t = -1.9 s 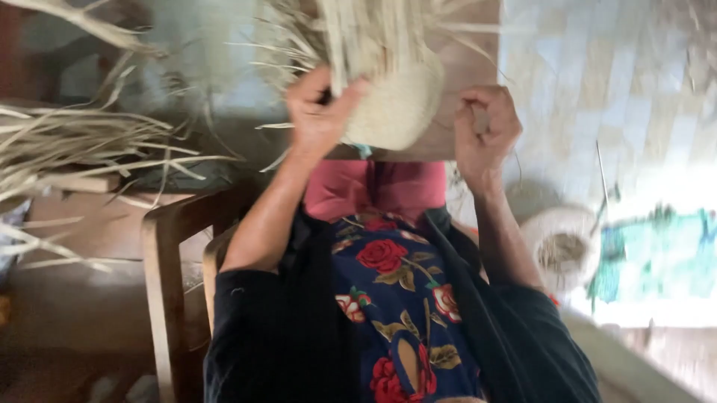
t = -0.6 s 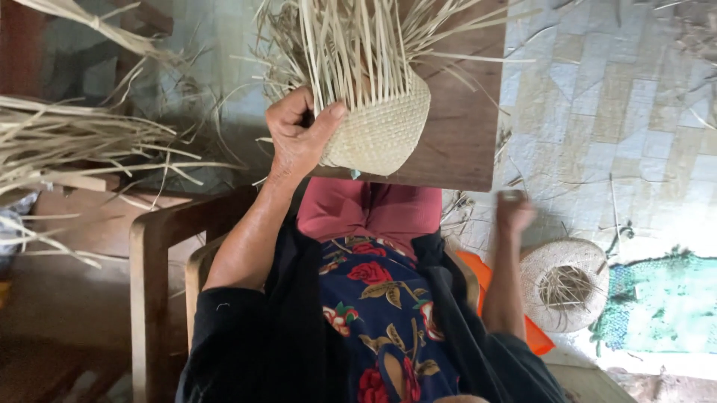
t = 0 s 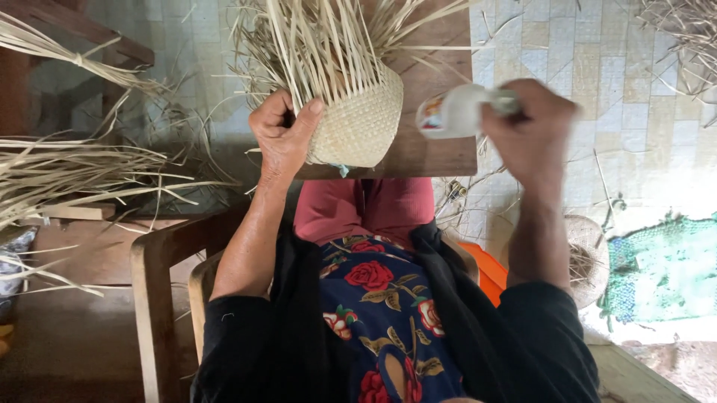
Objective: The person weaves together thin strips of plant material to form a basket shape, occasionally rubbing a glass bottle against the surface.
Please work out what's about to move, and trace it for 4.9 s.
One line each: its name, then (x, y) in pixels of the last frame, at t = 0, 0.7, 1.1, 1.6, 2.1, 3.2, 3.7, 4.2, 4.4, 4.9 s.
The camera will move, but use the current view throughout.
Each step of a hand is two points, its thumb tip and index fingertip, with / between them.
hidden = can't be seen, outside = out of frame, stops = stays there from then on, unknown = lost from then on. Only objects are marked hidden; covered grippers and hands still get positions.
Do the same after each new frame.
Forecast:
partly woven straw basket: (350, 112) (350, 114) (353, 112) (357, 111) (356, 110) (373, 120) (380, 116) (381, 113) (372, 114) (364, 118)
clear glass bottle with colorful label: (462, 112) (425, 103) (427, 103) (427, 103) (433, 95) (459, 81) (446, 127) (437, 151) (447, 114) (439, 96)
left hand: (313, 101)/(295, 121) (318, 106)/(289, 132) (322, 103)/(290, 130) (326, 102)/(295, 129) (319, 101)/(295, 125) (367, 99)/(333, 118) (372, 102)/(332, 125) (371, 98)/(329, 121) (368, 95)/(326, 117) (365, 93)/(335, 116)
right hand: (485, 104)/(493, 97) (437, 84)/(447, 92) (422, 104)/(450, 60) (414, 93)/(415, 107) (400, 116)/(454, 62) (468, 99)/(505, 57) (426, 159)/(462, 104) (458, 158)/(457, 116) (433, 133)/(478, 81) (416, 126)/(456, 77)

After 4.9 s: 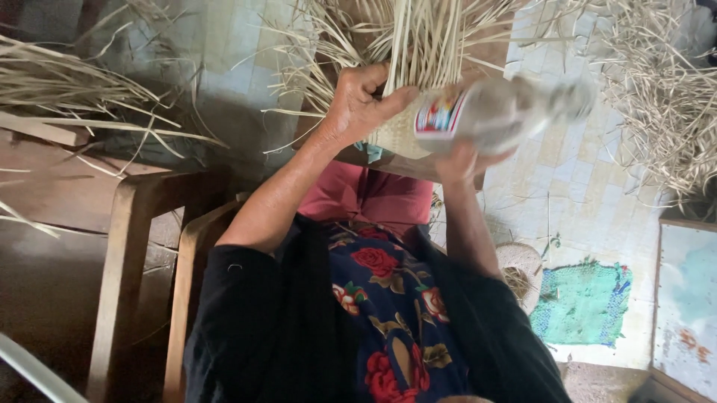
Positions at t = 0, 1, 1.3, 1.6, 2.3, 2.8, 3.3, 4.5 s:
partly woven straw basket: (406, 114) (411, 113) (419, 110) (412, 111) (420, 110) (416, 110) (417, 111) (419, 115)
clear glass bottle with colorful label: (493, 114) (499, 76) (474, 164) (502, 100) (493, 162) (499, 151) (509, 127) (515, 84)
left hand: (415, 90)/(377, 103) (411, 88)/(362, 96) (411, 93)/(360, 100) (411, 89)/(361, 97) (409, 95)/(360, 103) (406, 96)/(358, 108) (405, 99)/(359, 111) (406, 107)/(357, 114)
right hand: (463, 137)/(514, 102) (480, 107)/(539, 86) (476, 171)/(501, 137) (490, 119)/(528, 90) (470, 173)/(525, 146) (469, 166)/(488, 153) (493, 140)/(545, 118) (515, 89)/(553, 64)

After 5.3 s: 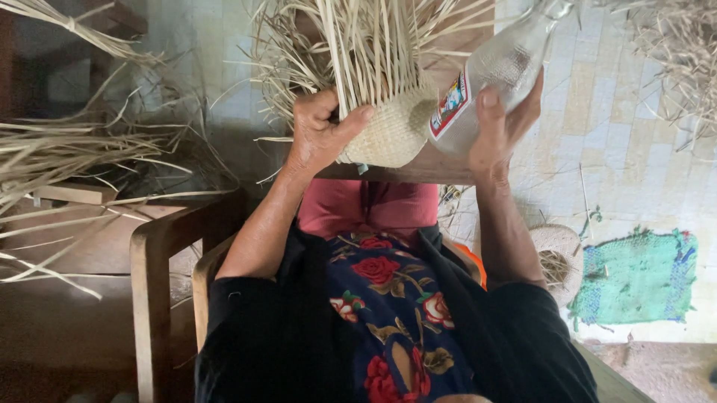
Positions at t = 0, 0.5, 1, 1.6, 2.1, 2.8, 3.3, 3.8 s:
clear glass bottle with colorful label: (493, 81) (488, 76) (488, 83) (482, 67) (485, 87) (469, 57) (472, 75) (480, 66)
left hand: (370, 111)/(348, 125) (370, 112)/(334, 128) (369, 109)/(356, 119) (372, 107)/(349, 121) (370, 106)/(343, 124) (371, 100)/(330, 120) stops
right hand: (494, 84)/(524, 46) (494, 74)/(510, 36) (486, 87)/(512, 51) (487, 63)/(517, 25) (468, 106)/(532, 65) (466, 73)/(525, 33) (465, 79)/(519, 43) (471, 75)/(529, 40)

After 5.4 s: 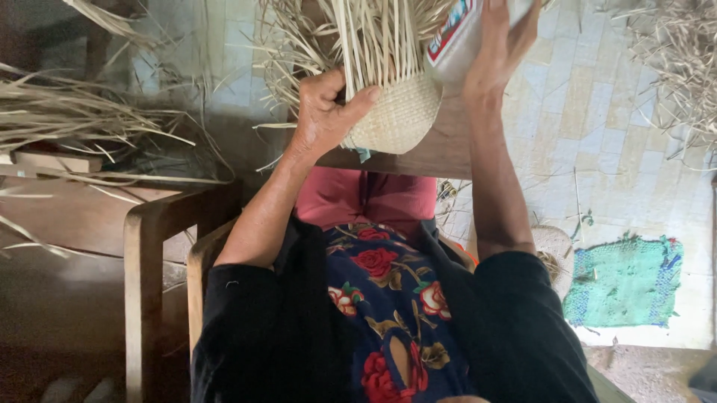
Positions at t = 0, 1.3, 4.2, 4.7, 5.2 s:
partly woven straw basket: (392, 103) (393, 96) (381, 91) (393, 86) (393, 87)
clear glass bottle with colorful label: hidden (477, 139) (455, 92) (460, 121) (461, 143)
left hand: (374, 87)/(328, 103) (379, 81)/(330, 100) (375, 66)/(337, 94) (376, 65)/(341, 92) (374, 70)/(343, 98)

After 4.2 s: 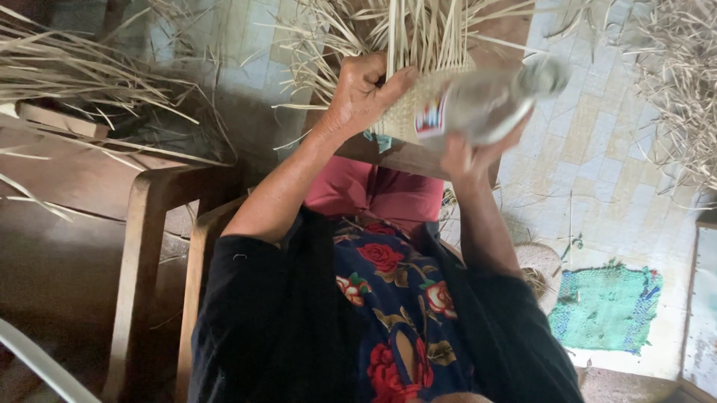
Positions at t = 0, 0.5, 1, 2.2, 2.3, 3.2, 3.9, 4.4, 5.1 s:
clear glass bottle with colorful label: (484, 105) (485, 134) (484, 155) (493, 126) (496, 64) (519, 100) (521, 54) (514, 49) (507, 62)
left hand: (410, 71)/(368, 93) (412, 70)/(372, 92) (410, 74)/(374, 98) (402, 76)/(372, 97) (404, 78)/(375, 98) (401, 76)/(354, 92) (398, 79)/(372, 97) (397, 77)/(365, 96) (402, 73)/(364, 91)
right hand: (482, 118)/(509, 97) (517, 126)/(518, 110) (461, 170)/(521, 130) (483, 139)/(541, 111) (487, 74)/(551, 39) (503, 111)/(556, 84) (525, 54)/(563, 25) (534, 31)/(556, 7) (501, 78)/(554, 65)

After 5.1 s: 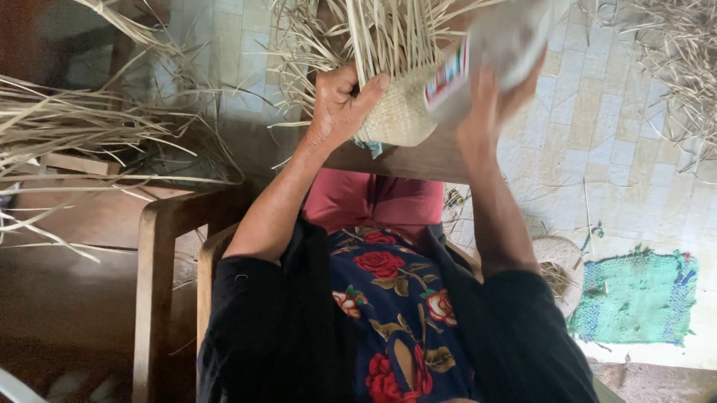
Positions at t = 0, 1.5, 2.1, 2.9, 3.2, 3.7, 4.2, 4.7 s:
partly woven straw basket: (400, 97) (386, 100) (394, 111) (407, 99) (400, 102) stops
clear glass bottle with colorful label: (491, 58) (461, 88) (473, 67) (490, 130) (478, 48) (477, 37) (491, 45) (491, 39)
right hand: (485, 74)/(540, 55) (447, 107)/(502, 76) (462, 95)/(521, 55) (469, 147)/(530, 106) (482, 57)/(535, 23) (485, 42)/outside (495, 46)/(544, 16) (510, 20)/(549, 3)

